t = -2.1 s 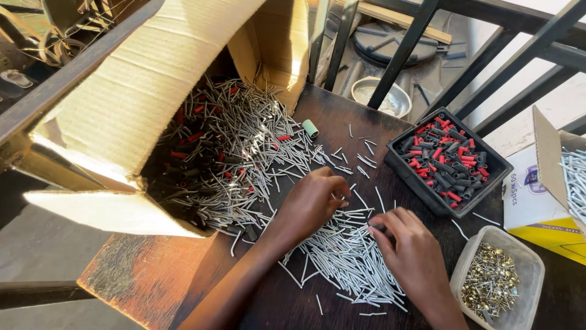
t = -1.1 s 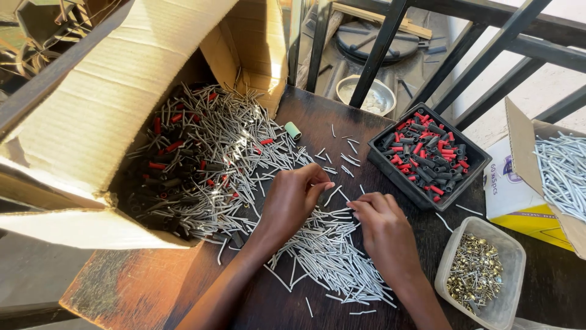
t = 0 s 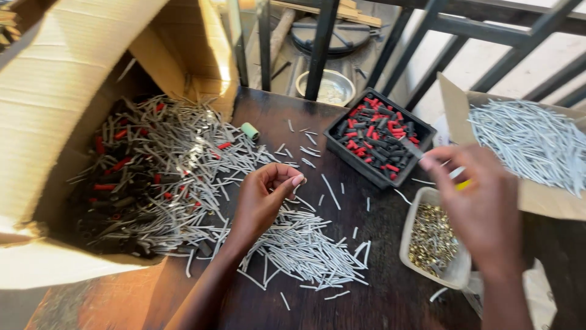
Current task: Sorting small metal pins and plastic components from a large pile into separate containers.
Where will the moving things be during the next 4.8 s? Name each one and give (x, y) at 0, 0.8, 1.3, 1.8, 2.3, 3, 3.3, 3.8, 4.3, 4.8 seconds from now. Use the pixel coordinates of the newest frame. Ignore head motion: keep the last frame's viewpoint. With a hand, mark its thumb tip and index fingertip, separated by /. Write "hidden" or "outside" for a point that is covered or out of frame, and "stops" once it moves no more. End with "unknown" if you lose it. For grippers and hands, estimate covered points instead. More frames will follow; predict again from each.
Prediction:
thin white pin: (412, 149) outside hidden hidden hidden hidden hidden hidden hidden hidden
long white pin: (331, 191) (331, 191) (331, 191) (331, 191) (331, 191) (325, 182) (325, 183) (348, 169) (332, 188) (333, 188)
small metal nail: (301, 182) (450, 202) hidden hidden hidden hidden hidden hidden hidden hidden
left hand: (301, 178)/(300, 180) (458, 205)/(450, 206) (408, 112)/(406, 112) (335, 127)/(333, 112) (248, 197)/(244, 195) (306, 210)/(302, 213) (308, 205)/(305, 213) (309, 212)/(305, 210) (313, 208)/(308, 209) (312, 212)/(308, 214)
right hand: (426, 161)/(428, 160) outside (583, 158)/(579, 155) (505, 133)/(505, 134) (339, 194)/(342, 190) (330, 193)/(337, 190) (332, 193)/(339, 190) (359, 179)/(361, 180) (340, 195)/(346, 196) (342, 195)/(349, 196)

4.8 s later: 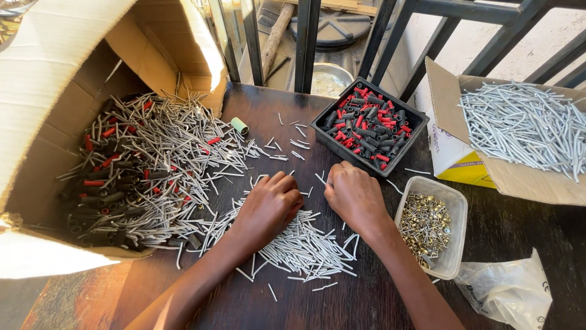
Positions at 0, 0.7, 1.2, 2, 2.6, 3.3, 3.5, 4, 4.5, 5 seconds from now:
long white pin: (321, 180) (332, 167) hidden hidden hidden hidden hidden hidden hidden hidden
slightly bent white pin: hidden hidden (287, 181) (287, 181) (287, 181) (287, 181) (312, 172) hidden hidden hidden
left hand: (298, 204)/(294, 206) (307, 196)/(308, 192) (448, 231)/(450, 204) (239, 199)/(233, 198) (221, 189)/(223, 190) (234, 185)/(227, 184) (270, 193)/(269, 187) (452, 228)/(440, 215) (324, 177)/(316, 156) (212, 186)/(216, 181)
right hand: (330, 186)/(336, 187) (341, 174)/(344, 179) (571, 142)/(581, 140) (305, 193)/(307, 188) (299, 199)/(302, 195) (300, 200)/(304, 198) (322, 179)/(326, 180) (565, 129)/(570, 130) (486, 112)/(489, 114) (274, 201)/(278, 197)

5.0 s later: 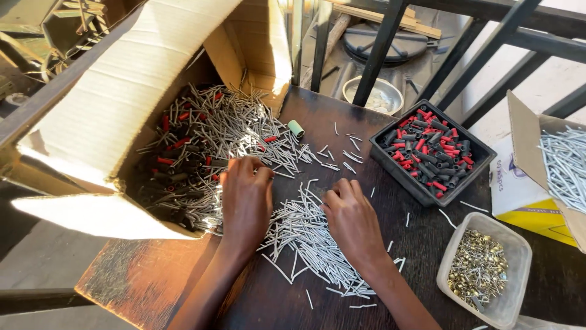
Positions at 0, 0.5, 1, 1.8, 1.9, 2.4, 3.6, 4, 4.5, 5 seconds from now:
red plastic sleeve: (270, 139) (270, 139) (270, 139) (270, 139) (270, 139) (270, 139) (342, 130) hidden hidden hidden
bent white pin: (309, 184) (309, 184) (333, 187) hidden hidden hidden hidden hidden hidden hidden
thin white pin: hidden hidden hidden (333, 190) (333, 190) (333, 190) (485, 141) hidden hidden hidden
left hand: (268, 183)/(274, 179) (303, 173)/(300, 173) (314, 163)/(315, 162) (528, 279)/(522, 230) (487, 247)/(484, 212) (277, 180)/(272, 171) (351, 135)/(342, 134) (462, 140)/(453, 128) (283, 155)/(284, 143) (267, 169)/(265, 157)
right hand: (322, 209)/(327, 205) (332, 211)/(336, 208) (345, 202)/(350, 203) outside outside (333, 197)/(340, 193) (491, 150)/(490, 149) outside (348, 202)/(349, 200) (341, 218)/(344, 217)

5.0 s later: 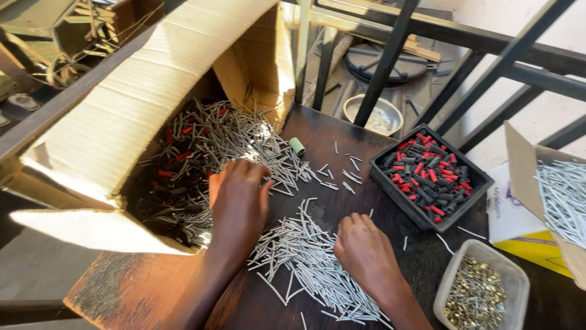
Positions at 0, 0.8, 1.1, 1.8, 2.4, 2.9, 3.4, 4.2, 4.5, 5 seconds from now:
black plastic sleeve: hidden (246, 174) (377, 180) hidden hidden hidden hidden hidden hidden hidden
thin white pin: hidden (343, 241) (439, 203) hidden hidden hidden hidden hidden hidden hidden
thin white pin: hidden hidden hidden hidden hidden (339, 216) (414, 178) hidden hidden hidden
left hand: (272, 186)/(270, 174) (246, 183)/(242, 172) (373, 189)/(371, 183) (368, 154)/(367, 140) (284, 219)/(284, 215) (294, 219)/(289, 218) (337, 226)/(333, 225) (410, 241)/(410, 238) (512, 304)/(508, 283) (371, 191)/(371, 176)
right hand: (342, 238)/(345, 237) (349, 244)/(352, 244) (445, 214)/(440, 211) outside (314, 228)/(321, 224) (348, 224)/(354, 226) (417, 195)/(417, 195) outside outside (468, 209)/(464, 207)

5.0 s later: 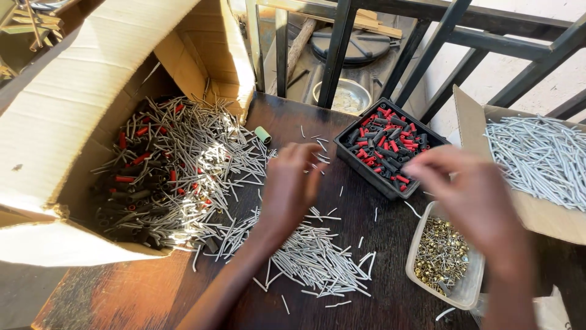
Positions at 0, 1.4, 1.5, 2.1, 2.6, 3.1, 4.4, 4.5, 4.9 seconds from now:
left hand: (324, 167)/(322, 153) (275, 211)/(270, 209) (275, 214)/(271, 210) (266, 203)/(270, 197) (255, 246)/(255, 237) (263, 214)/(263, 209) (267, 207)/(266, 200) (269, 206)/(269, 202) (270, 203)/(274, 198)
right hand: (412, 171)/(410, 170) (315, 221)/(320, 213) (315, 222)/(321, 213) (315, 222)/(320, 213) (285, 238)/(287, 226) (291, 221)/(296, 206) (309, 212)/(311, 206) (310, 204)/(314, 204) (299, 218)/(307, 215)

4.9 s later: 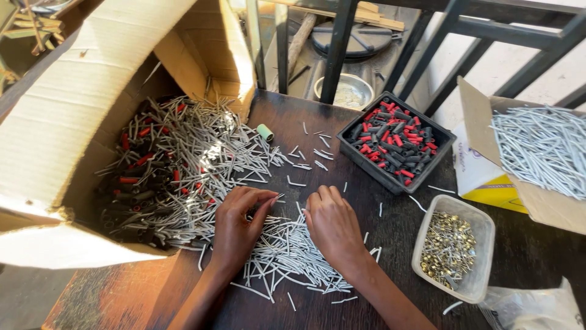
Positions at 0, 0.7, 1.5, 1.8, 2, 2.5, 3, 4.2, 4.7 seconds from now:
small metal nail: (279, 195) (432, 207) hidden hidden hidden hidden hidden hidden hidden
thin white pin: hidden hidden hidden hidden hidden (308, 209) (307, 211) (339, 180) (394, 160)
left hand: (275, 201)/(279, 195) (425, 212)/(424, 206) (295, 197)/(291, 194) (279, 214)/(272, 213) (277, 207)/(275, 204) (282, 202)/(281, 206) (275, 198)/(277, 194) (300, 202)/(301, 201) (265, 199)/(271, 187)
right hand: (304, 215)/(312, 212) outside (383, 171)/(380, 172) (297, 211)/(306, 211) (301, 215)/(309, 212) (310, 213)/(316, 213) (311, 213)/(316, 213) (346, 185)/(350, 184) (404, 169)/(399, 165)

